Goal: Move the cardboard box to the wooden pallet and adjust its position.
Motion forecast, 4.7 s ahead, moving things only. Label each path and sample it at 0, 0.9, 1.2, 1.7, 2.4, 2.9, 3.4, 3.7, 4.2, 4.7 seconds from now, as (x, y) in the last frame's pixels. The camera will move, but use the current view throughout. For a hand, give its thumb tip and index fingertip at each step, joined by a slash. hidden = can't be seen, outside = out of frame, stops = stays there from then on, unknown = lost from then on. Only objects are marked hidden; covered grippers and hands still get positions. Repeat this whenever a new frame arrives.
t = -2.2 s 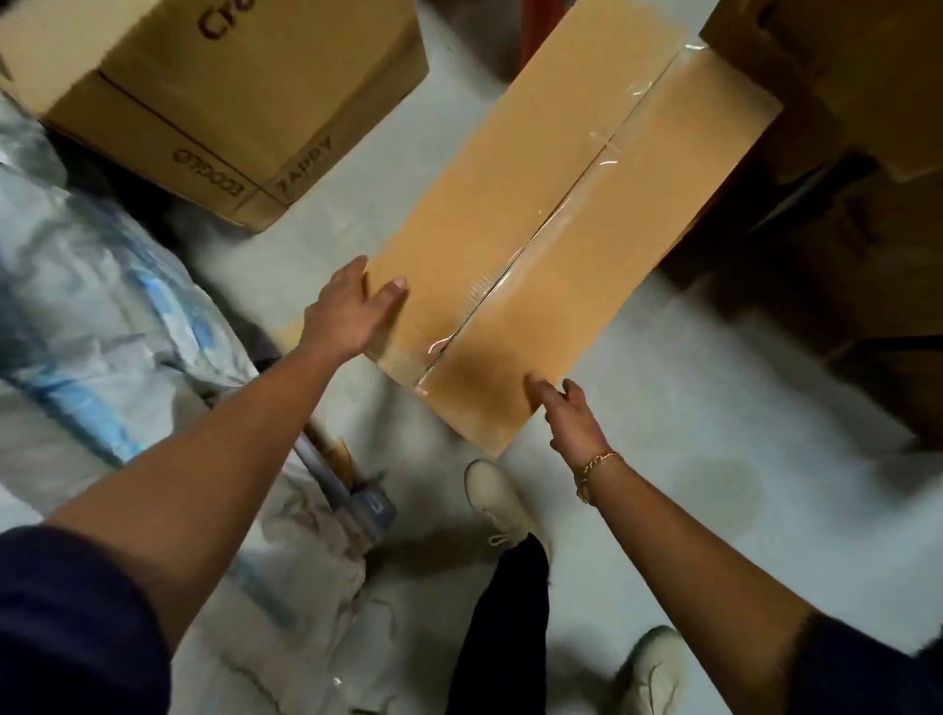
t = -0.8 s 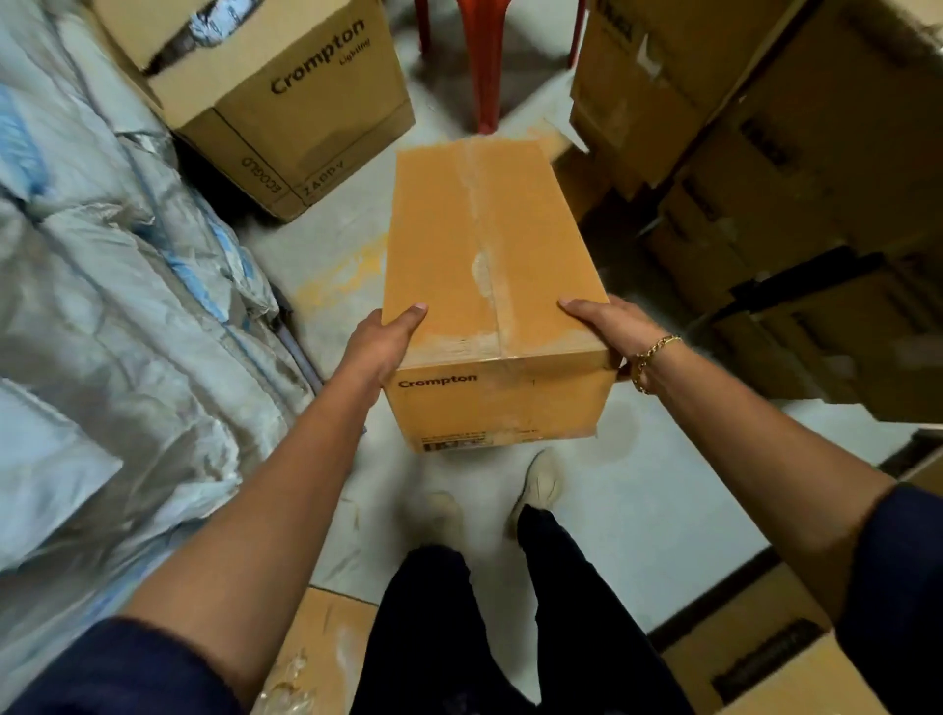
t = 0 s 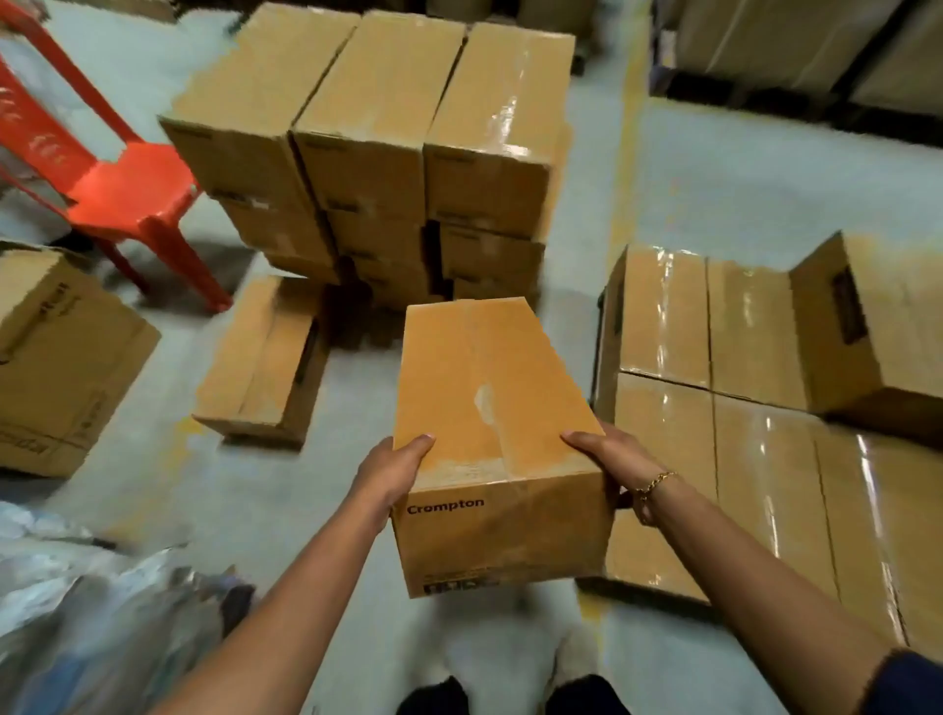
taped brown Crompton cardboard box with scuffed top: (494, 435) (891, 470) (889, 424) (867, 395) (837, 366) (845, 362) (842, 337) (840, 328) (838, 317) (835, 314)
left hand: (429, 426)/(416, 441) (887, 467)/(796, 458) (882, 428)/(813, 422) (850, 416)/(814, 406) (822, 399)/(787, 388) (813, 423)/(779, 406) (810, 389)/(763, 374) (812, 376)/(759, 362) (803, 363)/(756, 351) (807, 356)/(753, 344)
right hand: (562, 428)/(567, 430) outside outside (934, 447)/(932, 435) (887, 428)/(894, 412) (890, 456)/(899, 427) (875, 421)/(919, 385) (877, 407)/(907, 367) (875, 394)/(897, 365) (873, 387)/(893, 367)

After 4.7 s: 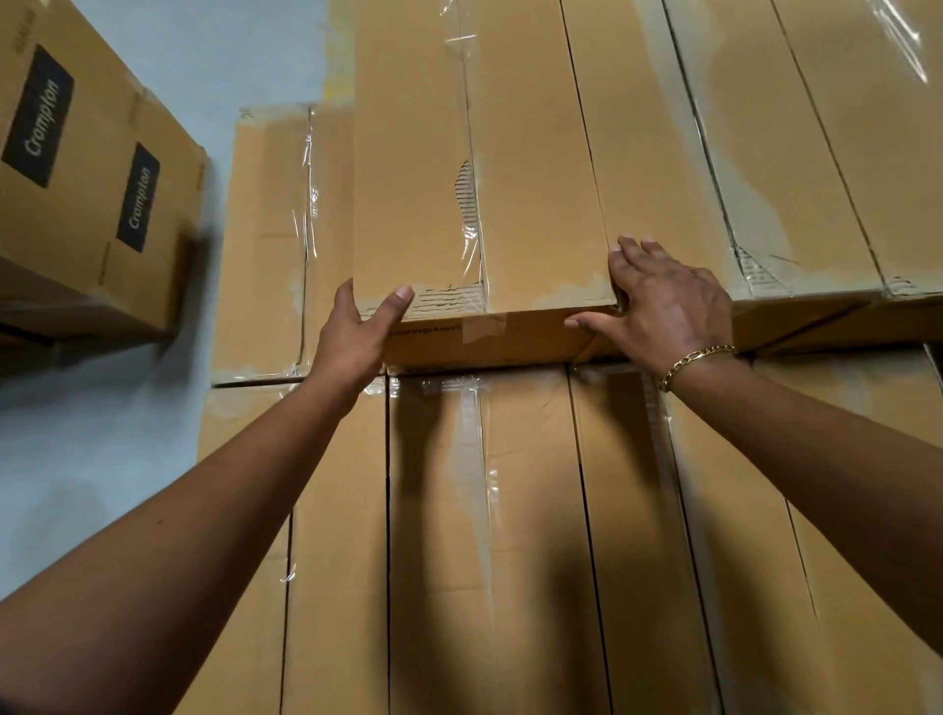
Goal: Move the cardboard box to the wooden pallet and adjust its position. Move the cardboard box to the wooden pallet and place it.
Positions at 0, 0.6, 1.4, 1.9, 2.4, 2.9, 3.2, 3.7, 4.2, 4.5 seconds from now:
left hand: (408, 284)/(347, 274) (406, 289)/(351, 279) (399, 289)/(352, 282) (281, 225)/(249, 182) unknown
right hand: (563, 311)/(613, 244) (563, 313)/(613, 245) (571, 320)/(616, 245) (570, 293)/(615, 192) unknown

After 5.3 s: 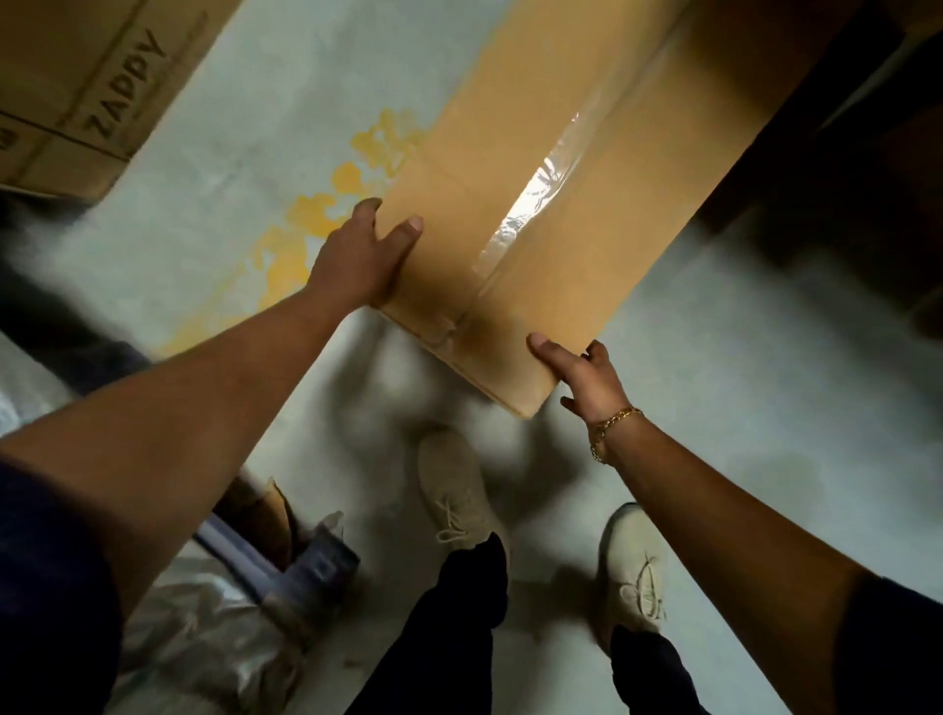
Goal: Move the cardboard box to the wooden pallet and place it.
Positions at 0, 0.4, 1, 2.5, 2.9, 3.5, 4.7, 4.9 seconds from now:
taped brown Crompton cardboard box: (582, 155) (582, 160) (598, 204) hidden hidden hidden outside outside
left hand: (417, 219)/(380, 206) (411, 233)/(384, 262) (500, 316)/(464, 332) unknown
right hand: (529, 339)/(564, 340) (557, 356)/(577, 340) (778, 326)/(777, 297) unknown

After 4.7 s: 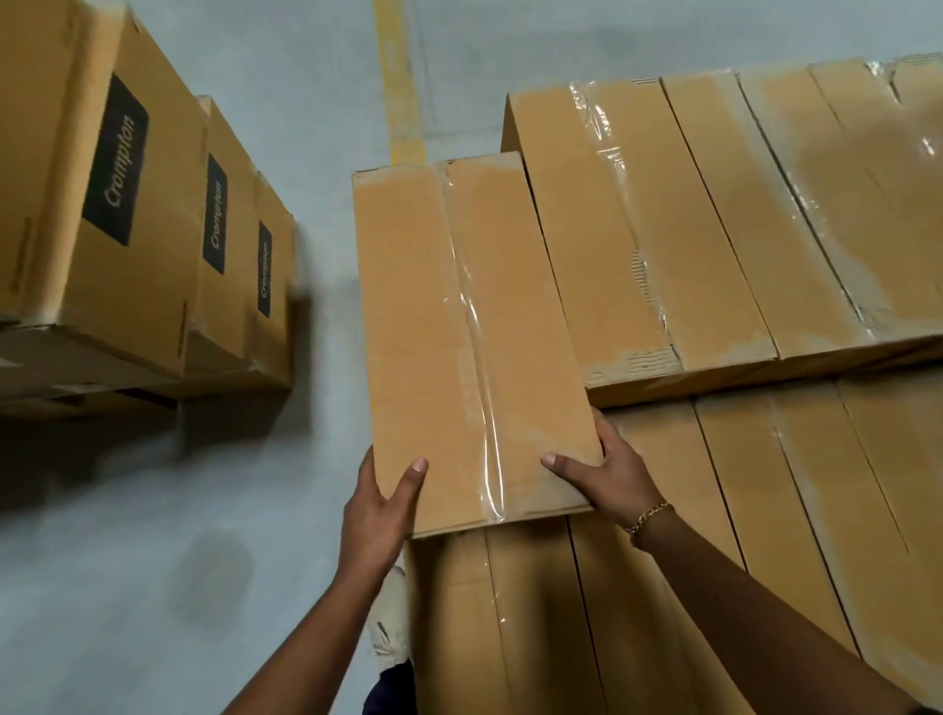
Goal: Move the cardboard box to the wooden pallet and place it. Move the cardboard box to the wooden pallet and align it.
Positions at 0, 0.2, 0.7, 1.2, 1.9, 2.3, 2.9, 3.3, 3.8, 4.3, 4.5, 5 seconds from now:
taped brown Crompton cardboard box: (471, 342) (472, 344) (471, 343) (462, 299) (459, 264) (459, 258) (457, 247) (457, 249) (462, 247) (461, 263) stops
left hand: (421, 460)/(388, 438) (423, 467)/(392, 443) (423, 492)/(393, 476) (415, 433)/(384, 422) (406, 381)/(378, 378) (399, 373)/(376, 373) (398, 361)/(374, 363) (398, 362)/(372, 363) (399, 368)/(380, 366) (370, 346)/(341, 318) (319, 339)/(293, 298) unknown
right hand: (545, 459)/(571, 405) (549, 471)/(572, 413) (560, 535)/(588, 441) (547, 462)/(603, 375) (538, 411)/(587, 327) (536, 402)/(578, 332) (532, 388)/(577, 335) (531, 389)/(576, 336) (534, 392)/(578, 332) (535, 360)/(583, 316) (541, 355)/(599, 308) unknown

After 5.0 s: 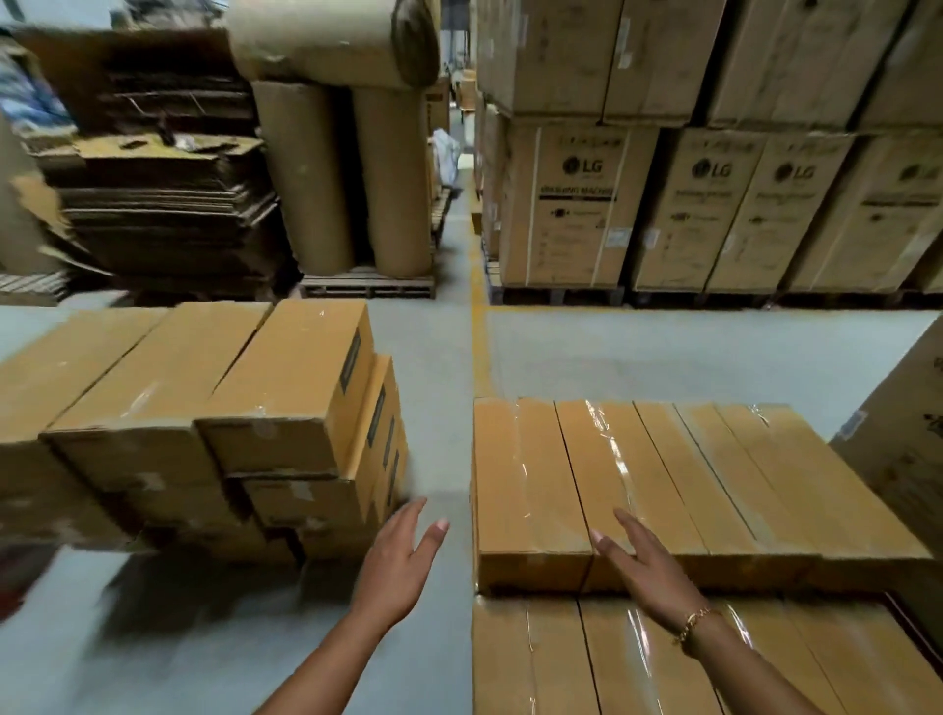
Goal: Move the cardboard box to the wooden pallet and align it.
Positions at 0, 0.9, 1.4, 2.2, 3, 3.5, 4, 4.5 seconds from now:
taped brown Crompton cardboard box: (292, 380) (292, 380) (292, 380) (292, 380) (335, 388) stops
left hand: (442, 518)/(425, 492) outside/(18, 492) (54, 450)/(80, 447) (197, 380)/(198, 385) (237, 379)/(236, 382) (245, 375)/(239, 400) (248, 373)/(240, 411) (249, 376)/(243, 408)
right hand: (593, 535)/(614, 502) (205, 506)/(273, 458) (215, 432)/(264, 415) (287, 382)/(313, 384) (315, 388)/(342, 391) (321, 375)/(343, 391) (329, 373)/(344, 388) (330, 377)/(345, 392)

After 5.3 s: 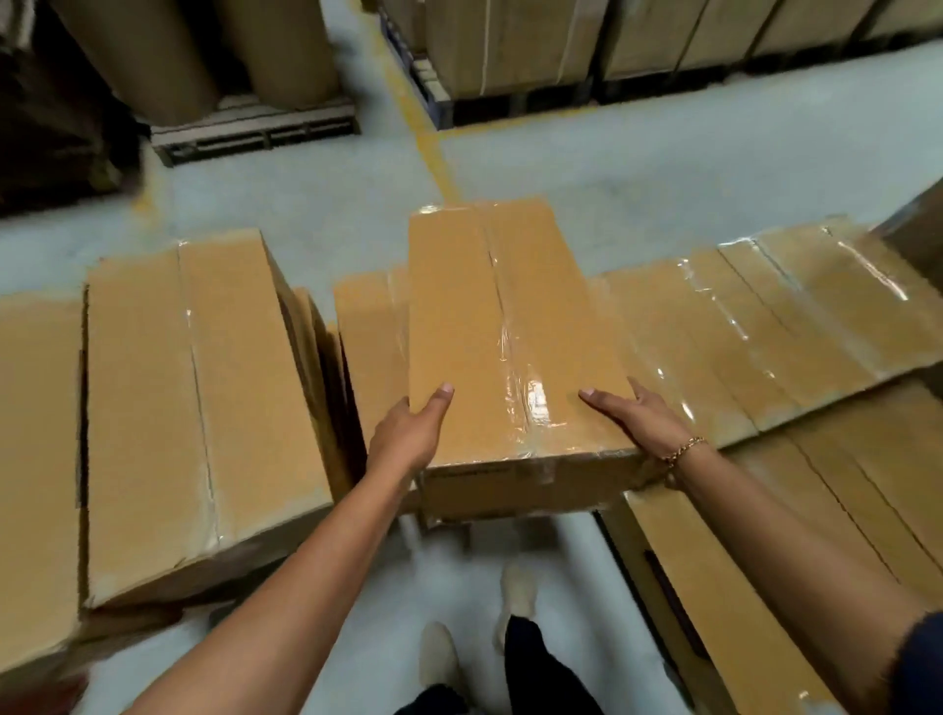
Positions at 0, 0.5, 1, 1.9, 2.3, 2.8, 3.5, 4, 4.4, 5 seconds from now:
taped brown Crompton cardboard box: (508, 351) (845, 474) outside outside outside outside outside outside outside outside
left hand: (447, 375)/(412, 394) (800, 468)/(694, 438) outside outside outside outside outside outside outside outside
right hand: (585, 389)/(612, 373) outside outside outside outside outside outside outside outside outside

